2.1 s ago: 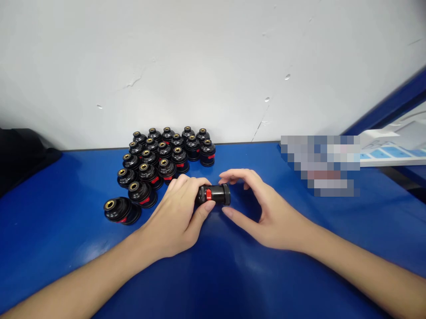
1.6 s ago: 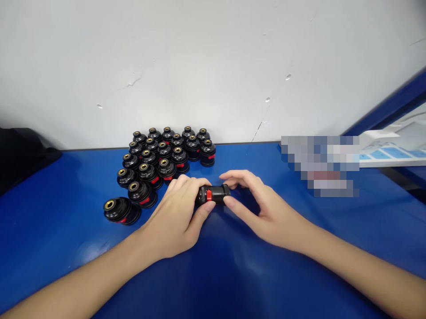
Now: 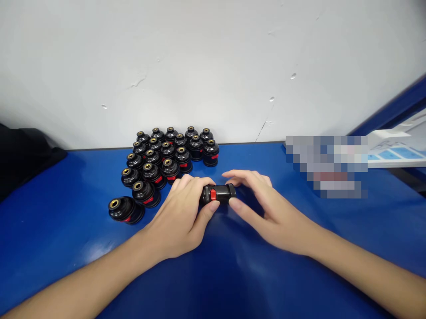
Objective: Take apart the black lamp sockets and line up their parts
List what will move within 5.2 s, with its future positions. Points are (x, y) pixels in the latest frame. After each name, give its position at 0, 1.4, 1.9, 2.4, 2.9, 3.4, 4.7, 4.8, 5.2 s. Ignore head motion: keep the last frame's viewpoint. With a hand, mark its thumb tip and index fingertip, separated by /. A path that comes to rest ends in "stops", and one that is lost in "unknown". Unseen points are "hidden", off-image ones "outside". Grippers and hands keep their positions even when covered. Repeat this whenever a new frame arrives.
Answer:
black threaded ring: (232, 193) (234, 194) (233, 193) (234, 191) (233, 193) (233, 195) (235, 190) (235, 189) (236, 182)
right hand: (230, 200)/(223, 179) (231, 203)/(226, 181) (230, 200)/(227, 186) (228, 202)/(225, 185) (230, 201)/(227, 186) (226, 211)/(226, 183) (234, 201)/(232, 186) (235, 200)/(233, 181) (238, 189)/(229, 176)

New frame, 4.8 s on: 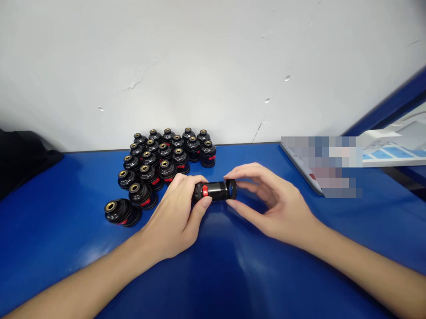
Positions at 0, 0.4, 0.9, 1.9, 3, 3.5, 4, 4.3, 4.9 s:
black threaded ring: (231, 190) (233, 183) (228, 179) (241, 144) (231, 148) stops
left hand: (206, 197)/(210, 189) (206, 196)/(209, 188) (206, 197)/(209, 188) (205, 197)/(209, 189) (205, 197)/(207, 189) (209, 199)/(207, 185) (202, 189)/(200, 192) (207, 199)/(204, 187) (203, 194)/(201, 183)
right hand: (232, 201)/(230, 182) (235, 190)/(226, 177) (240, 199)/(228, 181) (246, 162)/(233, 145) (225, 163)/(228, 153) (221, 169)/(221, 189) (212, 200)/(205, 191) (213, 189)/(211, 192) (214, 191)/(210, 186)

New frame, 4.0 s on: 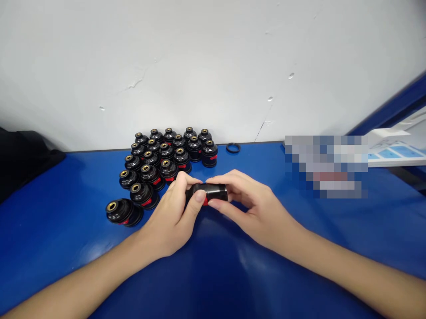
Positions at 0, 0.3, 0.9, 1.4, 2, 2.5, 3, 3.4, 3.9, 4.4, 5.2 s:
black lamp socket body with red switch: (214, 193) (213, 195) (214, 189) (212, 191) (215, 194) (236, 174) (232, 175) (236, 177) (254, 147) (254, 140) (256, 137)
black socket cap with brass insert: (195, 191) (195, 194) (194, 191) (192, 190) (195, 192) (193, 191) (193, 191) (194, 191) (193, 191) (202, 195) (209, 202)
left hand: (203, 190)/(201, 192) (208, 200)/(206, 188) (204, 195)/(202, 184) (204, 194)/(203, 182) (206, 194)/(205, 185) (204, 192)/(202, 180) (205, 193)/(203, 181) (204, 194)/(202, 182) (205, 194)/(202, 183) (215, 202)/(205, 185) (209, 205)/(209, 196)
right hand: (213, 200)/(206, 191) (214, 190)/(212, 193) (215, 192)/(211, 187) (220, 202)/(216, 198) (223, 199)/(224, 206) (224, 184)/(231, 160) (224, 186)/(226, 153) (252, 185)/(228, 176) (260, 154)/(248, 143) (254, 147)/(246, 133) (214, 202)/(202, 201)

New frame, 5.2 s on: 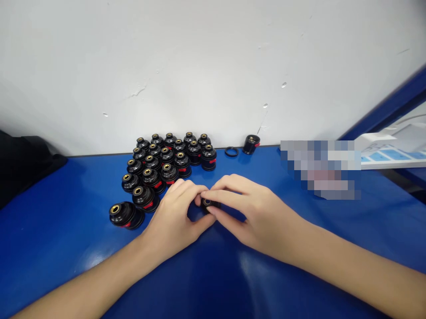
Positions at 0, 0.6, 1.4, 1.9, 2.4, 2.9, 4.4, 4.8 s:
black socket cap with brass insert: (209, 204) (231, 169) (222, 156) (223, 153) (220, 149) stops
black lamp socket with red switch: (208, 158) (208, 158) (208, 158) (208, 158) (208, 158) (218, 174) (214, 197) (215, 199)
black threaded ring: (208, 167) (208, 167) (208, 167) (208, 167) (208, 167) (217, 183) (229, 197) (229, 197)
left hand: (209, 207)/(209, 199) (212, 203)/(211, 186) (206, 200)/(210, 187) (206, 200)/(211, 186) (206, 199)/(211, 186) (203, 199)/(209, 184) (213, 206)/(213, 198) (213, 208)/(215, 196)
right hand: (214, 205)/(202, 203) (237, 165)/(231, 163) (227, 155)/(217, 154) (231, 157)/(221, 149) (229, 155)/(214, 141) (222, 180)/(215, 165) (223, 205)/(221, 193) (228, 196)/(220, 186)

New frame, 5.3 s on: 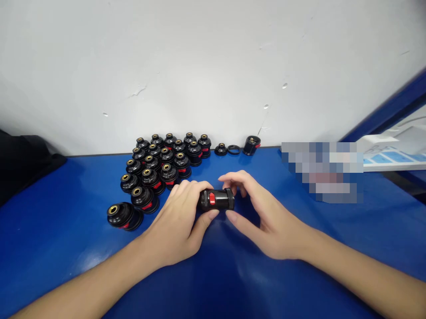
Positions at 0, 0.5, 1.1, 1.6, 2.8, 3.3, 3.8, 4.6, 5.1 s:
right hand: (228, 209)/(220, 185) (227, 203)/(217, 184) (226, 204)/(219, 183) (226, 202)/(218, 185) (227, 208)/(220, 180) (230, 202)/(221, 178) (229, 204)/(221, 180) (229, 200)/(221, 180) (231, 196)/(222, 176)

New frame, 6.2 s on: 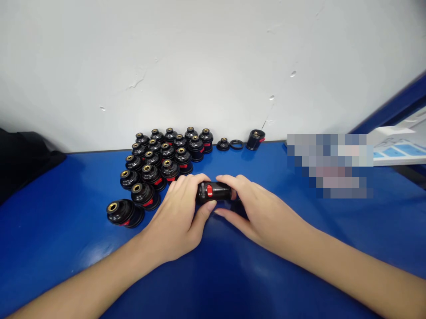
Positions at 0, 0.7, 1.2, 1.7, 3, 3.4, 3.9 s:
black threaded ring: (237, 204) (242, 186) (236, 142) stops
right hand: (219, 208)/(217, 182) (248, 188)/(249, 196) (242, 140)/(245, 146) (237, 140)/(237, 145) (219, 205)/(221, 182) (226, 208)/(224, 189) (226, 205)/(221, 188)

